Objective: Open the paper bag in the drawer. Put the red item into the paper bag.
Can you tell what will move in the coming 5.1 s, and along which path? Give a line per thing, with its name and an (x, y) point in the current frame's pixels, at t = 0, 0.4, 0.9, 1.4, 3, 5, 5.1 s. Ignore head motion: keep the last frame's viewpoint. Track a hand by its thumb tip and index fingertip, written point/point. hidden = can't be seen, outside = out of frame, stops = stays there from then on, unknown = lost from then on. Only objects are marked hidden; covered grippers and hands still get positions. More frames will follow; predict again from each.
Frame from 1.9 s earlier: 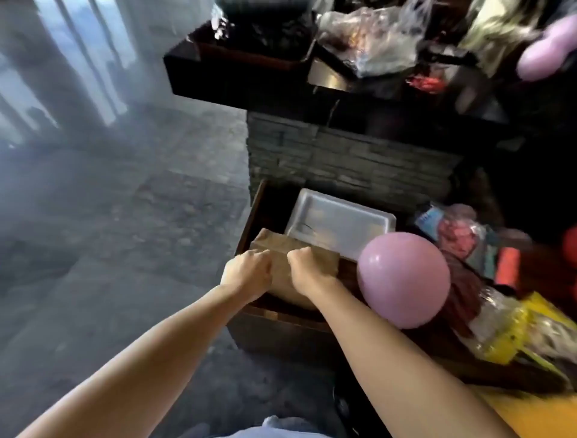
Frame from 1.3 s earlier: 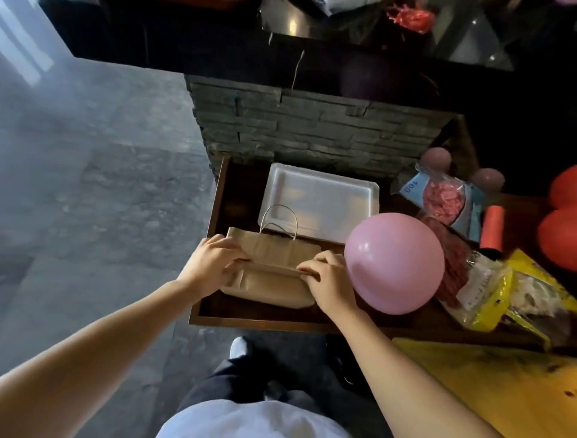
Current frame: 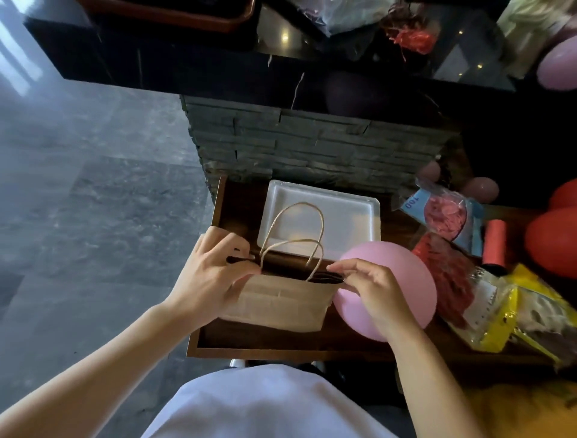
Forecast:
brown paper bag: (281, 291) (281, 290) (271, 293) (270, 309) (286, 304) hidden (278, 301)
left hand: (252, 273)/(257, 271) (247, 302)/(256, 305) (251, 329)/(262, 309) (245, 351)/(267, 346) (274, 342)/(268, 325) unknown
right hand: (347, 277)/(328, 270) (326, 262)/(313, 259) (282, 296)/(265, 297) (271, 305)/(267, 304) (283, 285)/(292, 284) unknown

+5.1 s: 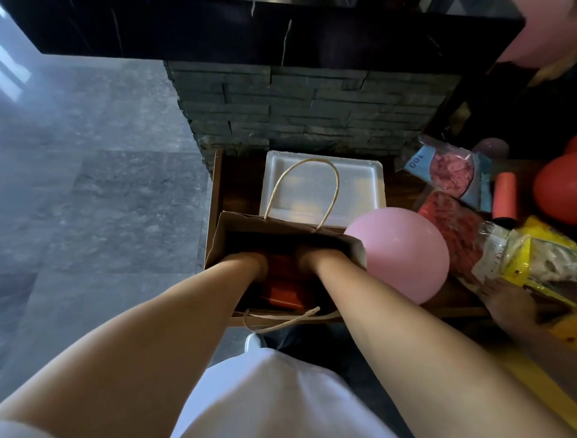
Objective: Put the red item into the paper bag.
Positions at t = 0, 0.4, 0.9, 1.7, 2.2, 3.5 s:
brown paper bag: (285, 269) (285, 268) (287, 273) (284, 263) (287, 253) (288, 282)
small round-lidded jar: hidden hidden (238, 293) hidden hidden (250, 275)
left hand: (263, 277)/(255, 269) (264, 274)/(260, 263) (259, 286)/(250, 279) (265, 278)/(258, 276) (276, 238)/(273, 241) (276, 247)/(265, 257)
right hand: (492, 332)/(482, 312) (484, 305)/(493, 303) (504, 322)/(500, 307) (501, 322)/(493, 305) (503, 324)/(498, 310) (511, 319)/(503, 299)

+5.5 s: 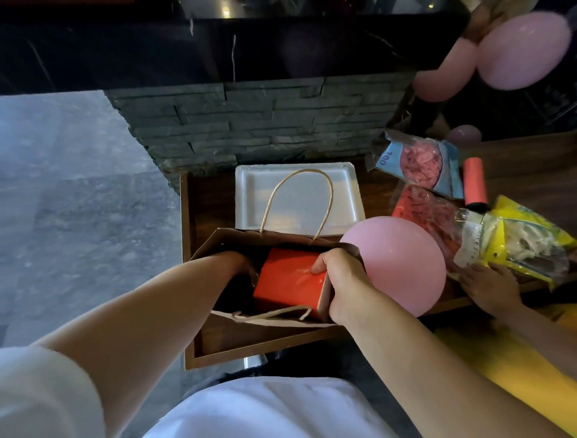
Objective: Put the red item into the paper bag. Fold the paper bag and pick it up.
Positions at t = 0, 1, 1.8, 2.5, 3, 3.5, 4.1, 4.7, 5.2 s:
brown paper bag: (275, 278) (267, 265) (269, 270) (271, 265) (273, 268) (265, 288) (264, 325) (255, 297) (257, 305)
small red box: (291, 282) (293, 277) (284, 273) (279, 270) (286, 275) (280, 291) (273, 323) hidden hidden
small round-lidded jar: hidden hidden hidden (236, 282) (240, 287) (239, 304) (231, 336) hidden hidden
left hand: (258, 262)/(260, 272) (264, 261)/(262, 263) (210, 309)/(221, 289) (223, 318)/(220, 286) (232, 320)/(234, 305) (226, 326)/(227, 305) (216, 362)/(216, 336) (211, 309)/(207, 294) (212, 276)/(190, 262)
right hand: (495, 266)/(459, 257) (340, 267)/(326, 263) (300, 302)/(300, 263) (288, 312)/(293, 285) (445, 284)/(432, 285) (442, 279)/(457, 289) (309, 352)/(308, 326) (298, 285)/(297, 267) (296, 266)/(310, 242)

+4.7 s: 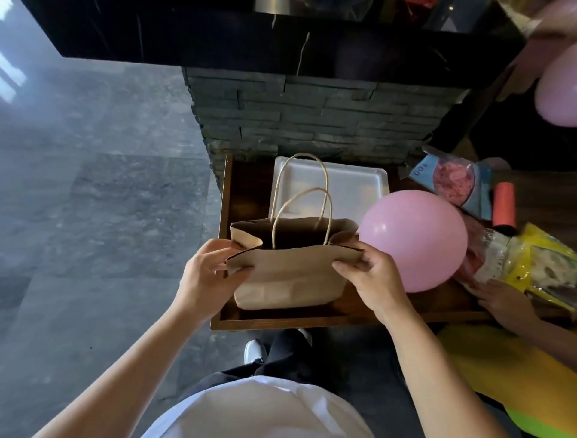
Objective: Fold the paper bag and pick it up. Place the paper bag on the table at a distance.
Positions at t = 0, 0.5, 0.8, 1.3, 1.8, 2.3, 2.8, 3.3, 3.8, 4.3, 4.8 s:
brown paper bag: (292, 266) (290, 276) (290, 274) (285, 271) (285, 271) (294, 270) (158, 350) hidden hidden hidden hidden
left hand: (251, 270)/(249, 256) (253, 243)/(234, 228) (285, 286)/(284, 270) (250, 276)/(254, 267) (241, 286)/(258, 268) (255, 288)/(257, 259) (96, 422)/(90, 388) unknown
right hand: (333, 262)/(334, 246) (331, 247)/(347, 226) (306, 273)/(306, 268) (329, 268)/(325, 264) (312, 277)/(303, 262) (327, 267)/(314, 245) (212, 306)/(190, 307) outside unknown

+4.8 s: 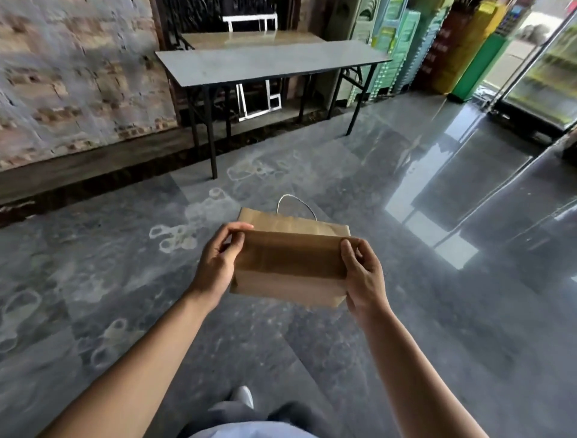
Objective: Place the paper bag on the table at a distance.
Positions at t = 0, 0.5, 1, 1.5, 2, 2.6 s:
brown paper bag: (290, 258) (289, 129) (272, 65) (263, 30) (261, 40) (262, 43)
left hand: (246, 234)/(256, 229) (263, 112)/(269, 106) (252, 64)/(255, 51) (249, 27)/(251, 20) (255, 41)/(255, 39) (249, 41)/(250, 40)
right hand: (341, 242)/(335, 255) (315, 119)/(310, 120) (288, 59)/(286, 56) (273, 26)/(273, 24) (268, 39)/(267, 39) (276, 40)/(273, 41)

